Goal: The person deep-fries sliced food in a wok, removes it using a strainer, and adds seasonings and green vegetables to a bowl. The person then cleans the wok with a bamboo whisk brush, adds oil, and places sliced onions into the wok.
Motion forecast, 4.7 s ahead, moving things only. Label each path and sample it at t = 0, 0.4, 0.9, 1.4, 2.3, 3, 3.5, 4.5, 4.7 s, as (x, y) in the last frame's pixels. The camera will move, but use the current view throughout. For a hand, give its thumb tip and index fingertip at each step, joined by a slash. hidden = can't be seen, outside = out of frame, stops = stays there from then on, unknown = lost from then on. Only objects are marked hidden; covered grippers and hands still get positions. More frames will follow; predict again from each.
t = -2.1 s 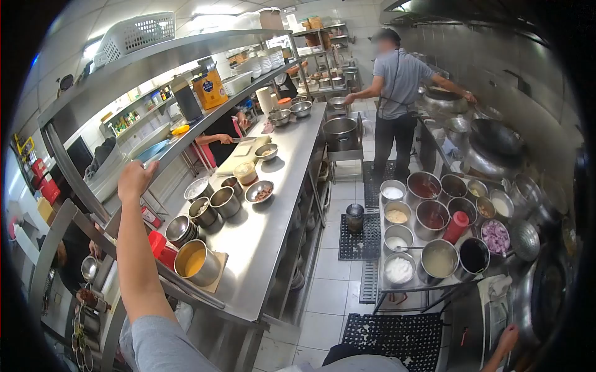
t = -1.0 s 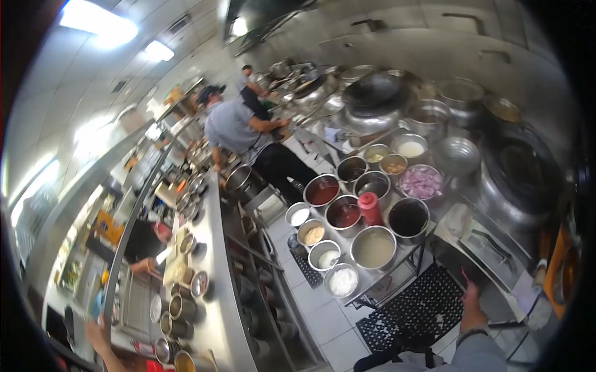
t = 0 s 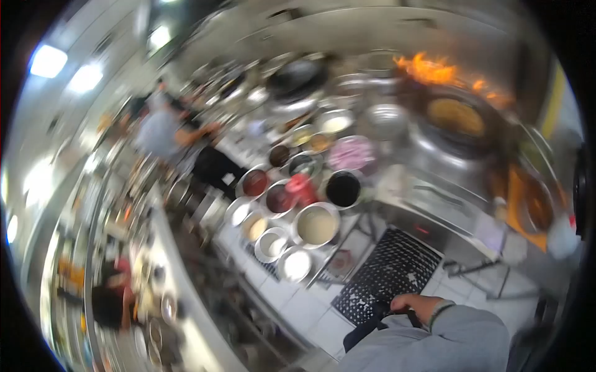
small steel mixing bowl: hidden hidden hidden hidden hidden outside outside (187, 355) (187, 354)
white food slices: hidden hidden hidden hidden (111, 345) (111, 345) (111, 345) (189, 355) (188, 355)

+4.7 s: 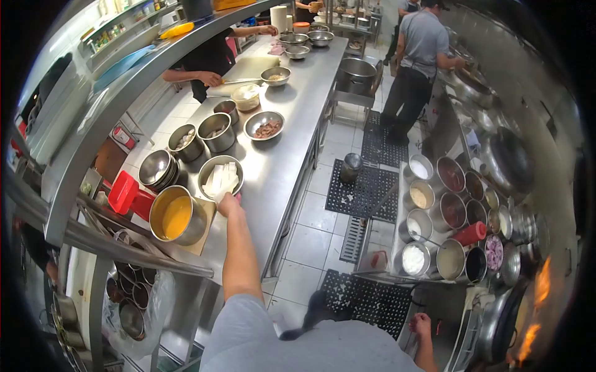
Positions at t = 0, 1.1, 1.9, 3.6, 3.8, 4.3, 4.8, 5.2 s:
small steel mixing bowl: (221, 178) (535, 330) hidden hidden hidden hidden hidden hidden
white food slices: (221, 179) (518, 298) (507, 320) stops
left hand: (228, 192)/(224, 191) (525, 314)/(524, 311) (540, 292)/(539, 291) unknown
right hand: (417, 315)/(415, 316) outside outside unknown

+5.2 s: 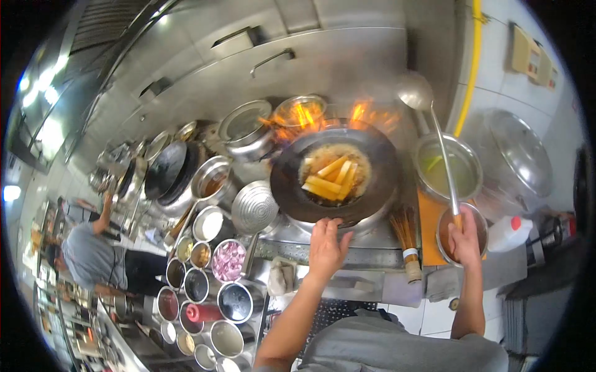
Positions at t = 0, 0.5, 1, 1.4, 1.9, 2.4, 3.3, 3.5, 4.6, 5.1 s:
long steel ladle with wooden grip: (441, 144) (214, 271) (195, 309) (193, 313) (187, 307) (282, 235) (358, 205) (360, 206) hidden hidden
left hand: (349, 236)/(338, 220) (282, 346)/(269, 337) outside outside outside outside outside outside unknown
right hand: (451, 230)/(454, 212) (291, 315)/(279, 287) (240, 340)/(235, 320) (237, 348)/(232, 328) (240, 339)/(231, 333) (326, 300)/(329, 265) (381, 238)/(377, 222) (379, 244)/(380, 225) unknown

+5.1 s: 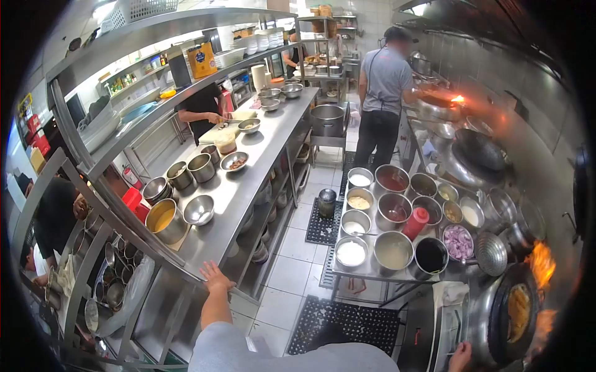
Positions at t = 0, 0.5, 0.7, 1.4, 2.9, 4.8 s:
shallow steel bowl: (234, 162) (234, 162) (234, 162) (234, 162) (234, 162) (254, 108)
right hand: (462, 346)/(465, 343) (462, 343)/(460, 344) (462, 343)/(460, 344) (430, 315)/(428, 314) (285, 241)/(286, 238) (261, 113)/(263, 113)

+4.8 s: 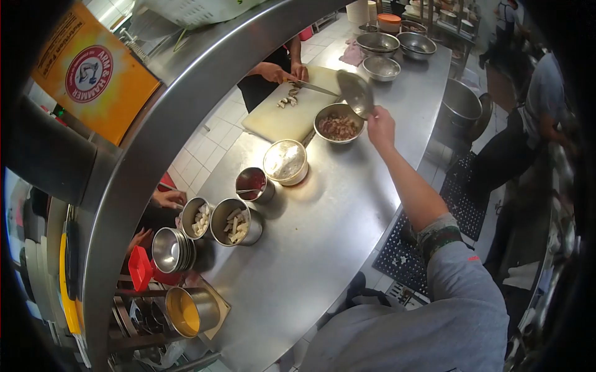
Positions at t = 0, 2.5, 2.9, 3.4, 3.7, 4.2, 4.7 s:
shallow steel bowl: (355, 94) (379, 42) stops

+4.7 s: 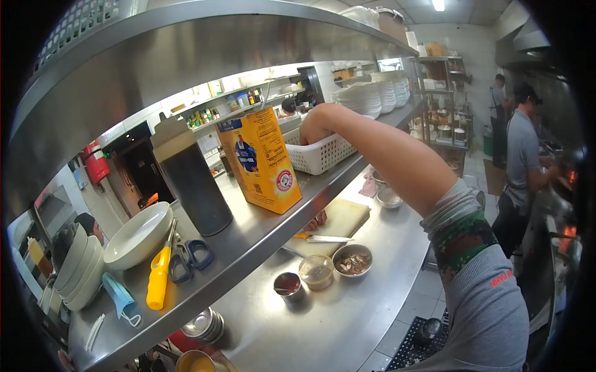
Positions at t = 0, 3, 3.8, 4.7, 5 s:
round steel ingredient bowl: (352, 260) (351, 358) outside outside outside
bunch of green vegetable stalks: hidden (340, 370) outside hidden hidden
right hand: (315, 156)/(308, 153) (374, 371)/(370, 370) unknown

